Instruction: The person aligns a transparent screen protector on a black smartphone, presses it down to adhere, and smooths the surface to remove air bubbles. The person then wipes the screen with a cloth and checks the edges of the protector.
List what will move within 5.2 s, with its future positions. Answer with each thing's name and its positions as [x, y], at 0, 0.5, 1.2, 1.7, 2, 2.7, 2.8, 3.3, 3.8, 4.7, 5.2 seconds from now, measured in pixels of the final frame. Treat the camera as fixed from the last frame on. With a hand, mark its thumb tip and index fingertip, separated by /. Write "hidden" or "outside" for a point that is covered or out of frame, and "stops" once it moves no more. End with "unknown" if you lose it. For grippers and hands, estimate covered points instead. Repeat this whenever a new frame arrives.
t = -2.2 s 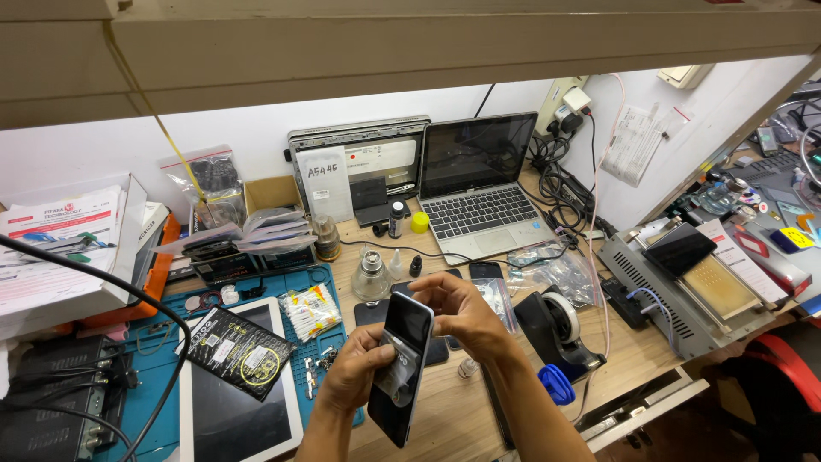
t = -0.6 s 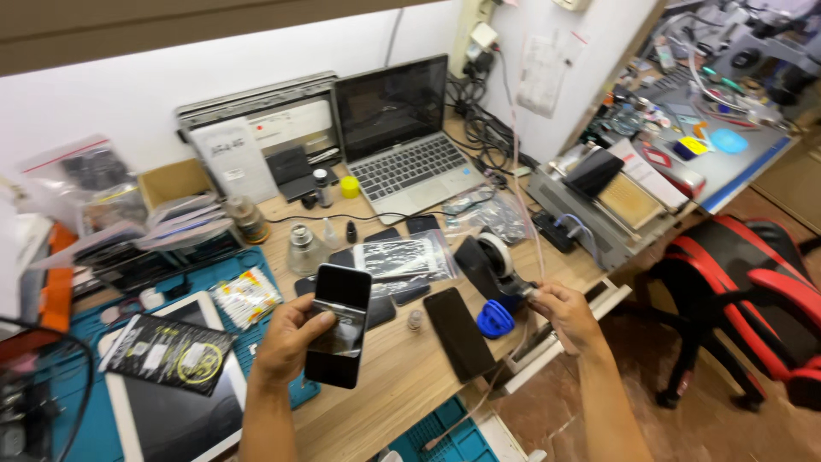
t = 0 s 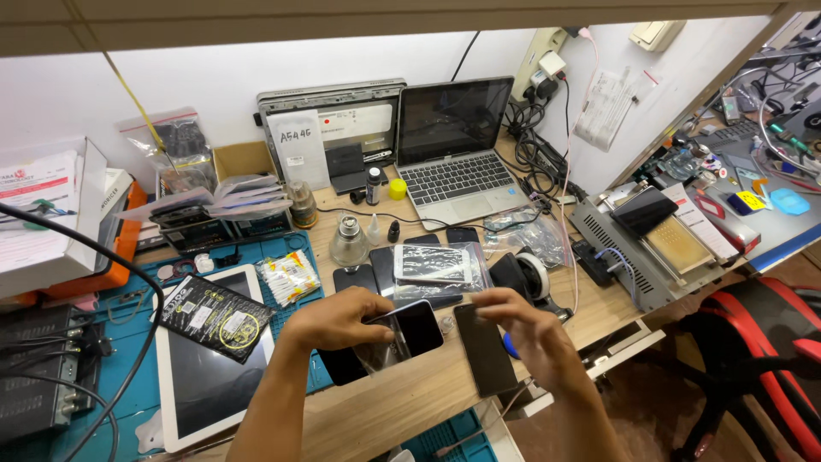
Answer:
black smartphone: [385, 343] [378, 353] [377, 354] [377, 355] [378, 356] [377, 324] [372, 327] [348, 367] [347, 376] [324, 382] [285, 381]
clear printed plastic film: [382, 346] [376, 357] [377, 359] [377, 360] [379, 361] [364, 369] [361, 370] [348, 377] [348, 381] [318, 438] outside
strip of clear tape: [497, 308] [418, 307] [412, 310] [410, 318] [412, 319] hidden hidden hidden hidden hidden hidden
left hand: [392, 334]/[375, 334] [388, 336]/[395, 335] [388, 339]/[393, 338] [391, 339]/[393, 340] [392, 339]/[398, 339] [365, 347]/[366, 338] [363, 347]/[364, 336] [348, 361]/[336, 376] [335, 360]/[342, 353] [246, 377]/[325, 338] [198, 385]/[287, 333]
right hand: [540, 322]/[482, 313] [469, 278]/[413, 309] [426, 301]/[408, 305] [412, 318]/[410, 305] [412, 321]/[412, 308] [403, 324]/[422, 257] [399, 329]/[420, 258] [432, 298]/[420, 264] [387, 388]/[379, 346] [352, 425]/[343, 426] outside

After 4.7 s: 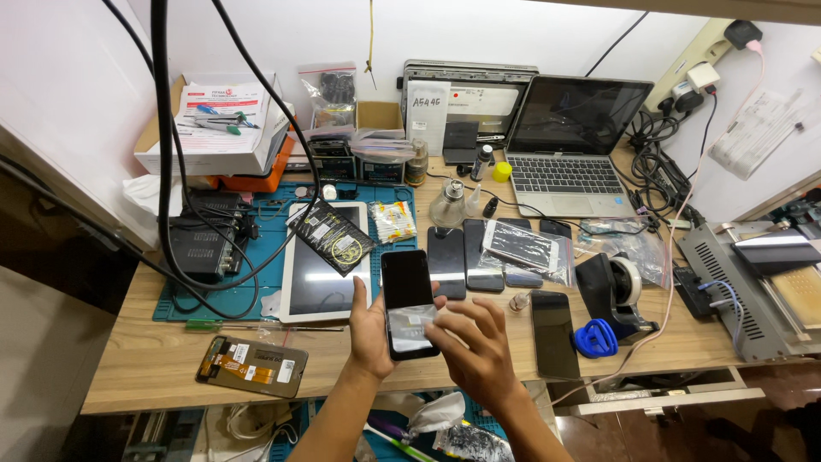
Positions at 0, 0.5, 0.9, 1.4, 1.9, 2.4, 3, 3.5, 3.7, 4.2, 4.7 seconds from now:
black smartphone: [410, 304] [383, 291] [390, 294] [396, 297] [397, 304] [392, 297] [387, 295] [388, 304] [388, 301] [396, 311] [388, 304]
clear printed plastic film: [412, 327] [417, 431] [395, 418] stops
left hand: [355, 278]/[419, 271] [324, 269]/[392, 255] [332, 270]/[399, 258] [346, 271]/[405, 263] [353, 281]/[362, 278] [340, 267]/[400, 262] [335, 266]/[396, 260] [339, 273]/[389, 270] [336, 273]/[398, 269] [351, 284]/[400, 273] [338, 276]/[397, 268]
right hand: [436, 333]/[428, 331] [416, 443]/[425, 444] [435, 387]/[441, 335] [403, 367]/[427, 313] [392, 344]/[421, 288] [414, 367]/[419, 318] [416, 366]/[413, 313] [453, 282]/[454, 289] [436, 325]/[438, 293] [408, 347]/[418, 301] [423, 364]/[418, 322]

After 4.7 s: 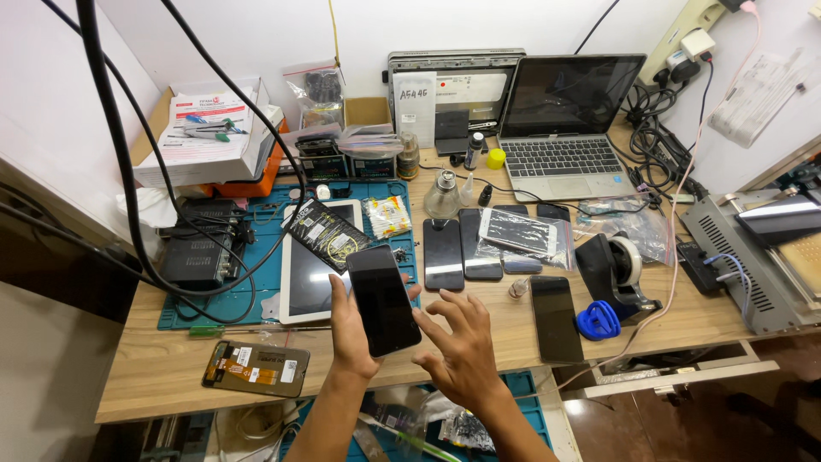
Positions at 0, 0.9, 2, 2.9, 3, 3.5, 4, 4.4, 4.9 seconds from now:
black smartphone: [382, 300] [381, 301] [397, 312] [391, 299] [392, 301] [394, 305] [391, 303] [398, 289] [407, 283]
left hand: [330, 276]/[390, 264] [328, 277]/[387, 265] [350, 287]/[389, 269] [337, 274]/[398, 262] [339, 276]/[401, 264] [345, 279]/[408, 267] [340, 276]/[404, 267] [349, 264]/[418, 259] [357, 260]/[420, 250]
right hand: [417, 358]/[413, 316] [412, 351]/[409, 318] [408, 300]/[411, 263] [434, 370]/[423, 335] [464, 346]/[443, 321] [425, 353]/[422, 311] [425, 360]/[420, 313] [465, 305]/[459, 285] [468, 314]/[443, 299]

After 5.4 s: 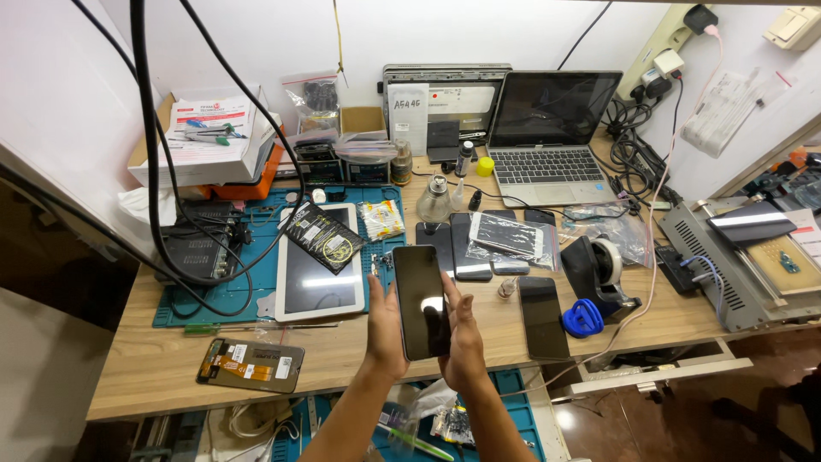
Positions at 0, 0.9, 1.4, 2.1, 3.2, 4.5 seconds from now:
black smartphone: [422, 302] [428, 300] [422, 307] [440, 313] [403, 302] [397, 312]
left hand: [369, 277]/[415, 267] [408, 314]/[409, 292] [399, 291]/[402, 304] [391, 306]/[400, 305] [358, 277]/[372, 275] [356, 288]/[365, 273]
right hand: [471, 295]/[441, 272] [477, 299]/[454, 274] [461, 308]/[446, 280] [495, 286]/[446, 275] [440, 354]/[430, 322] [418, 293]/[418, 263]

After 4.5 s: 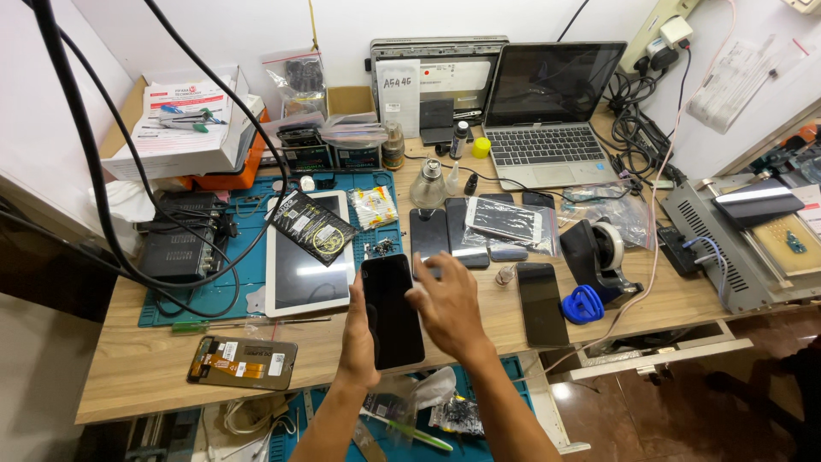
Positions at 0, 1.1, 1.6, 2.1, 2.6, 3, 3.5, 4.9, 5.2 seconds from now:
left hand: [348, 290]/[358, 270] [346, 290]/[357, 269] [349, 290]/[359, 269] [350, 288]/[358, 268] [344, 285]/[354, 266] [341, 288]/[356, 265] [345, 282]/[362, 261] [328, 280]/[343, 256] [338, 286]/[347, 266]
right hand: [414, 291]/[413, 258] [417, 320]/[411, 286] [414, 316]/[411, 279] [414, 327]/[412, 286] [409, 340]/[409, 293] [430, 276]/[434, 251] [429, 311]/[422, 303] [415, 377]/[403, 302] [399, 400]/[407, 321]

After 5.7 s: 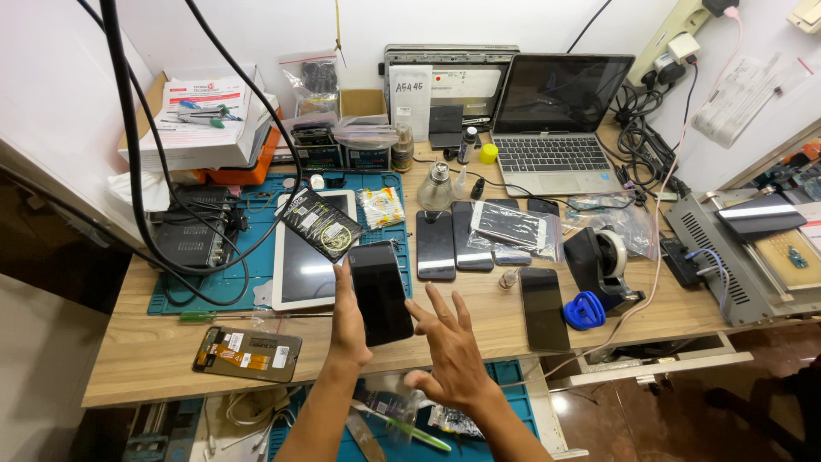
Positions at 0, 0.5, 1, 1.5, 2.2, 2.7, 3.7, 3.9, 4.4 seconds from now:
black smartphone: [381, 294] [384, 295] [387, 299] [379, 295] [380, 298] [382, 301] [416, 301] [435, 304] [441, 303]
left hand: [332, 269]/[347, 254] [335, 272]/[350, 253] [339, 284]/[349, 268] [330, 274]/[344, 259] [330, 278]/[343, 264] [334, 279]/[348, 260] [364, 273]/[398, 257] [375, 272]/[427, 256] [382, 270]/[433, 256]
right hand: [410, 385]/[408, 315] [425, 336]/[422, 309] [422, 320]/[424, 274] [420, 350]/[409, 322] [413, 357]/[409, 321] [407, 359]/[406, 312] [706, 317]/[666, 334] [649, 290]/[649, 285] [637, 285]/[633, 287]

